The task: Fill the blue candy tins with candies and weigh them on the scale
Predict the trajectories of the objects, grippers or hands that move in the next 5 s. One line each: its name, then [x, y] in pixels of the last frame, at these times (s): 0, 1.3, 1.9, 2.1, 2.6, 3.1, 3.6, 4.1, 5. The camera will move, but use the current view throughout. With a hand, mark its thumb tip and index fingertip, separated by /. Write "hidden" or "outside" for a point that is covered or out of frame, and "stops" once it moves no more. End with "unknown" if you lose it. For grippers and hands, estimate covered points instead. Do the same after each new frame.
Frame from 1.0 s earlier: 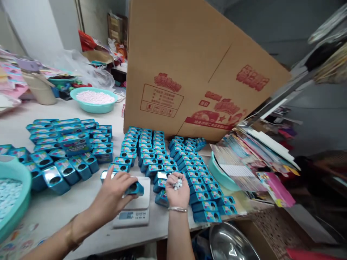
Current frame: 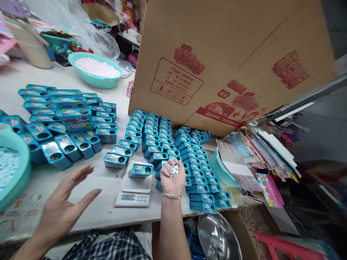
blue candy tin: [141, 171] [154, 164] [158, 165] [152, 169] [152, 169] [146, 170] [141, 171] [141, 171] [144, 170]
handful of pale blue candies: [174, 170] [155, 171] [156, 169] [155, 172] [155, 172] [177, 172] [179, 171] [170, 164] [166, 164]
left hand: [97, 187]/[90, 167] [144, 159]/[166, 150] [145, 162]/[174, 152] [141, 163]/[168, 151] [141, 164]/[166, 150] [144, 172]/[152, 156] [90, 166]/[79, 145] [120, 183]/[118, 163] [149, 173]/[152, 161]
right hand: [179, 160]/[177, 163] [163, 161]/[162, 163] [162, 161]/[162, 162] [162, 161]/[162, 163] [161, 161]/[161, 163] [182, 163]/[182, 165] [183, 161]/[183, 164] [175, 153]/[173, 157] [170, 153]/[170, 158]

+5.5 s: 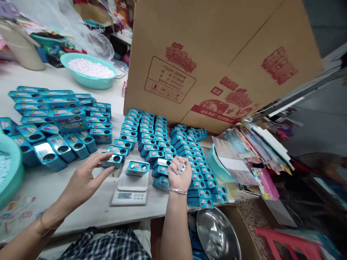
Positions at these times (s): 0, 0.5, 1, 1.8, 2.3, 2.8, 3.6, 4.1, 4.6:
blue candy tin: [137, 168] [137, 168] [137, 168] [137, 168] [139, 166] [147, 160] [138, 169] [138, 169] hidden
handful of pale blue candies: [181, 168] [173, 169] [158, 169] [178, 173] [163, 170] [157, 167] [179, 173] [182, 173] [163, 167]
left hand: [112, 167]/[113, 155] [137, 165]/[135, 167] [157, 166]/[162, 162] [131, 173]/[134, 158] [141, 169]/[143, 161] [143, 163]/[150, 158] [110, 153]/[87, 120] [134, 165]/[135, 148] [156, 167]/[161, 165]
right hand: [184, 157]/[186, 162] [175, 159]/[176, 163] [161, 160]/[162, 161] [182, 165]/[185, 167] [170, 162]/[169, 165] [162, 159]/[161, 161] [182, 163]/[185, 166] [185, 164]/[188, 167] [168, 158]/[169, 161]

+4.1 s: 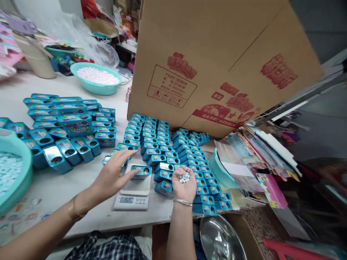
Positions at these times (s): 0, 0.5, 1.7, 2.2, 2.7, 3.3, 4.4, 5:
blue candy tin: [140, 172] hidden [118, 181] [109, 172] stops
blue candy tin: hidden hidden hidden hidden [99, 138] [141, 172] [143, 170] [143, 171]
handful of pale blue candies: [184, 178] [165, 171] [176, 175] [173, 174] [183, 179] [178, 177] [160, 166] [158, 167]
left hand: [138, 168]/[138, 151] [159, 171]/[163, 169] [114, 184]/[125, 175] [81, 134]/[72, 116] [105, 144]/[103, 133] [115, 163]/[94, 137] [148, 174]/[151, 164] [147, 174]/[151, 165]
right hand: [187, 168]/[190, 172] [171, 163]/[171, 165] [178, 168]/[179, 167] [174, 168]/[177, 163] [184, 169]/[189, 172] [182, 168]/[183, 171] [168, 155]/[164, 160] [165, 156]/[160, 162]

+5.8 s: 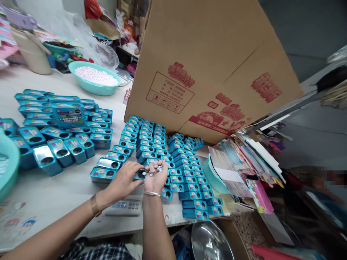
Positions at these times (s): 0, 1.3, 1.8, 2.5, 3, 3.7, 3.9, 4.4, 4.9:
handful of pale blue candies: [156, 170] [157, 169] [165, 174] [175, 180] [160, 178] [177, 185] [171, 184] [160, 178] [153, 180]
left hand: [142, 179]/[146, 169] [121, 187]/[121, 173] [109, 183]/[108, 168] [150, 172]/[148, 174] [162, 172]/[167, 167] [132, 180]/[139, 165] [133, 179]/[139, 173] [145, 178]/[151, 172] [135, 179]/[143, 174]
right hand: [164, 160]/[160, 165] [162, 160]/[158, 167] [190, 169]/[193, 177] [178, 172]/[178, 178] [162, 167]/[164, 171] [179, 175]/[182, 179] [176, 176]/[176, 179] [164, 171]/[164, 173] [158, 171]/[158, 173]

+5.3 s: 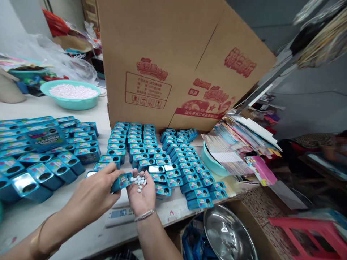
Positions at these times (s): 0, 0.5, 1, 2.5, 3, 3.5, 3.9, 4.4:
blue candy tin: [121, 182] [92, 206] [90, 199] [83, 200] stops
blue candy tin: [43, 136] [43, 136] [43, 136] [123, 192] [81, 211] [20, 239] stops
handful of pale blue candies: [139, 182] [151, 179] [153, 176] [177, 182] [171, 180] [161, 175] [156, 170] [155, 174]
left hand: [117, 185]/[124, 177] [89, 213]/[92, 194] [65, 208]/[73, 188] [123, 194]/[136, 178] unknown
right hand: [146, 170]/[145, 173] [153, 168]/[153, 172] [153, 166]/[156, 167] [178, 173]/[181, 176] [171, 170]/[175, 174] [162, 164]/[162, 169] [158, 159]/[158, 163] [160, 163]/[159, 168]

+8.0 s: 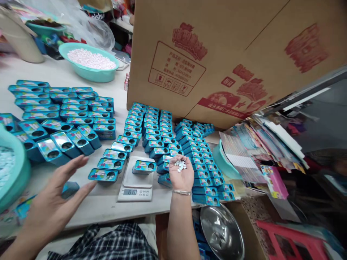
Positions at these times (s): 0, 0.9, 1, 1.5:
handful of pale blue candies: [181, 165] [170, 164] stops
right hand: [185, 156]/[186, 160] [176, 151]/[173, 157] stops

